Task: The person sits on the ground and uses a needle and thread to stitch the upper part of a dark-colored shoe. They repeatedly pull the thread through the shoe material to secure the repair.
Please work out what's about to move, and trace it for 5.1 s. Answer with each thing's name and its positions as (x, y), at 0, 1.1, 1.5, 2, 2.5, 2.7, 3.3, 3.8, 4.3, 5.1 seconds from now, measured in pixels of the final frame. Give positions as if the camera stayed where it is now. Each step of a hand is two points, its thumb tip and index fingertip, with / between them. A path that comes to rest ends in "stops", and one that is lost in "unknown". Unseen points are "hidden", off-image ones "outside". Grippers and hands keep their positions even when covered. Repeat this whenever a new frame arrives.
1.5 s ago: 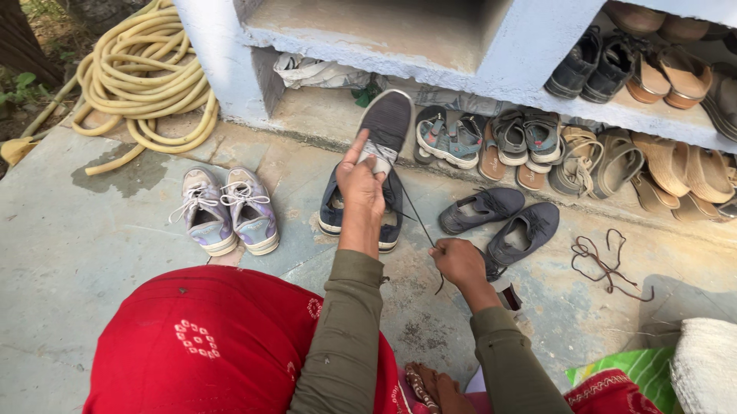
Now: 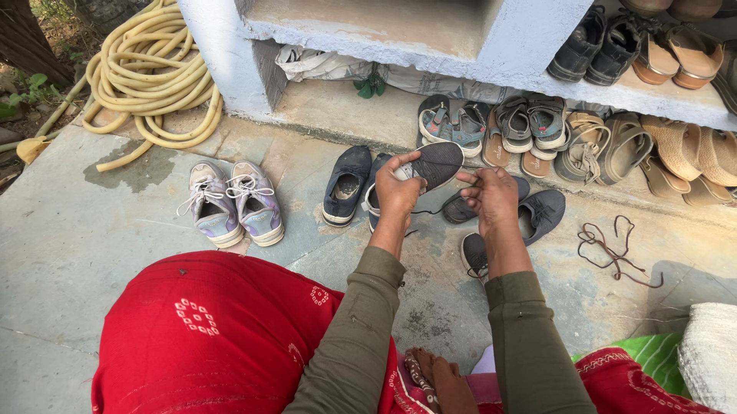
dark grey sneaker with white sole: (421, 170) (406, 176) (414, 177) (425, 174) (426, 174) (424, 173) (426, 179) (428, 179) (431, 182) (438, 188)
black shoelace: (443, 205) (453, 173) (448, 183) (445, 184) (462, 197) (462, 206) (459, 212) (451, 219) (449, 218) (458, 223)
left hand: (425, 182)/(420, 154) (422, 188)/(400, 156) (427, 189)/(406, 158) (438, 190)/(422, 154) (437, 191)/(422, 151) (435, 190)/(417, 151) (438, 194)/(424, 153) (435, 199)/(427, 151) (438, 202)/(428, 157) (448, 203)/(439, 156)
right hand: (481, 171)/(479, 173) (480, 154)/(489, 131) (444, 149)/(440, 144) (441, 176)/(447, 160) (458, 165)/(460, 164) (455, 171)/(453, 167) (451, 180)/(447, 177) (448, 182)/(447, 177) (447, 183)/(450, 178) (457, 187)/(458, 179)

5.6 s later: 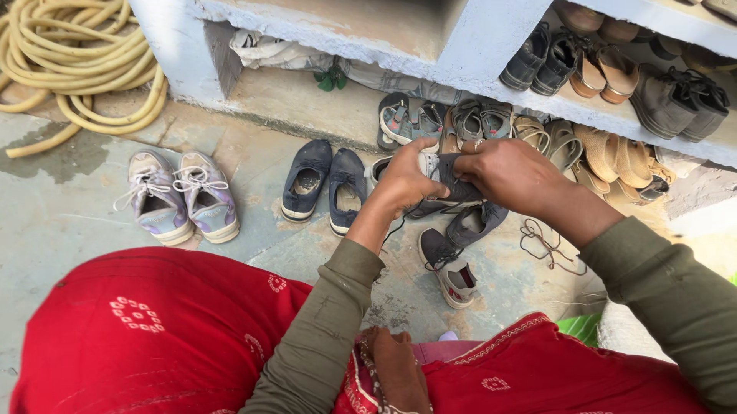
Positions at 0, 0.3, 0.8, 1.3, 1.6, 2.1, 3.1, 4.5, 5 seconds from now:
dark grey sneaker with white sole: (442, 177) (450, 178) (453, 181) (458, 184) (458, 180) (453, 178) (451, 192) (430, 152) (444, 167)
black shoelace: (398, 225) (404, 241) (462, 184) (464, 178) (467, 177) (470, 190) (465, 178) (465, 145) (465, 157)
left hand: (447, 194)/(436, 143) (457, 198)/(450, 141) (455, 198)/(453, 139) (461, 195)/(452, 125) (462, 193)/(446, 115) (456, 190)/(436, 115) (452, 175)/(451, 156) (433, 165)/(417, 129) (447, 163)/(438, 134)
right hand: (469, 179)/(466, 175) (475, 182)/(467, 177) (470, 180)/(465, 179) (477, 185)/(470, 179) (475, 179)/(470, 173) (467, 178)/(469, 174) (477, 180)/(465, 169) (481, 145)/(473, 141) (471, 157)/(469, 155)

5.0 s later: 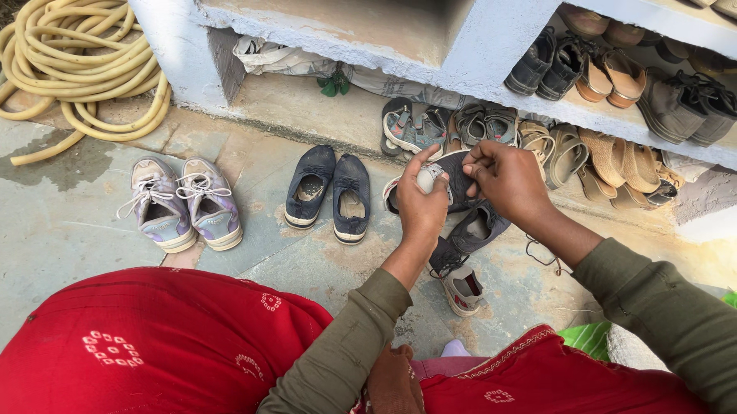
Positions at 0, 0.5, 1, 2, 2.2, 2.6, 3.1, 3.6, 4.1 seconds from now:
dark grey sneaker with white sole: (444, 181) (447, 177) (449, 176) (455, 181) (453, 182) (456, 182) (462, 174) (459, 174) (464, 169)
black shoelace: (465, 170) (464, 182) (465, 183) (468, 193) (466, 193) (469, 193) (470, 190) (463, 195) (468, 197)
left hand: (448, 176)/(438, 147) (453, 178)/(433, 146) (458, 179)/(436, 152) (454, 180)/(431, 166) (454, 182)/(427, 169) (458, 180)/(432, 167) (458, 177)/(432, 164) (453, 174)/(430, 163) (464, 173)/(438, 158)
right hand: (471, 170)/(470, 168) (469, 182)/(475, 174) (470, 180)/(481, 173) (473, 181)/(481, 181) (472, 189)/(478, 180) (477, 186)/(485, 182) (479, 180)/(488, 180) (474, 183)/(483, 183) (477, 178)/(494, 185)

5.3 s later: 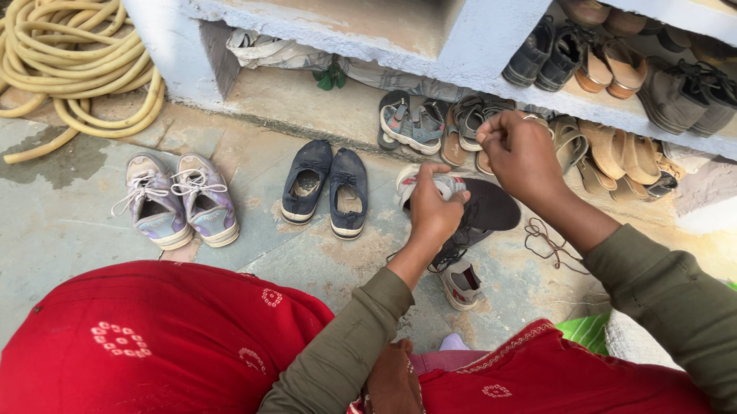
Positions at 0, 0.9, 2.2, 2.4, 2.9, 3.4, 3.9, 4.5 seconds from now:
dark grey sneaker with white sole: (464, 200) (453, 168) (450, 183) (446, 184) (444, 184) (412, 191) (427, 175) (437, 177)
black shoelace: (476, 178) (452, 203) (461, 172) (467, 183) (456, 185) (477, 131) (461, 152) (445, 169)
left hand: (465, 190)/(442, 168) (445, 165)/(423, 160) (450, 186)/(455, 163) (438, 187)/(443, 164) (442, 188)/(448, 163) (406, 187)/(403, 167) (419, 189)/(406, 151) (436, 196)/(410, 147)
right hand: (483, 143)/(482, 143) (461, 178)/(471, 177) (476, 162)/(475, 162) (464, 182)/(480, 182) (459, 187)/(472, 190) (565, 69)/(570, 83) (505, 117)/(501, 121) (471, 154)/(468, 158)

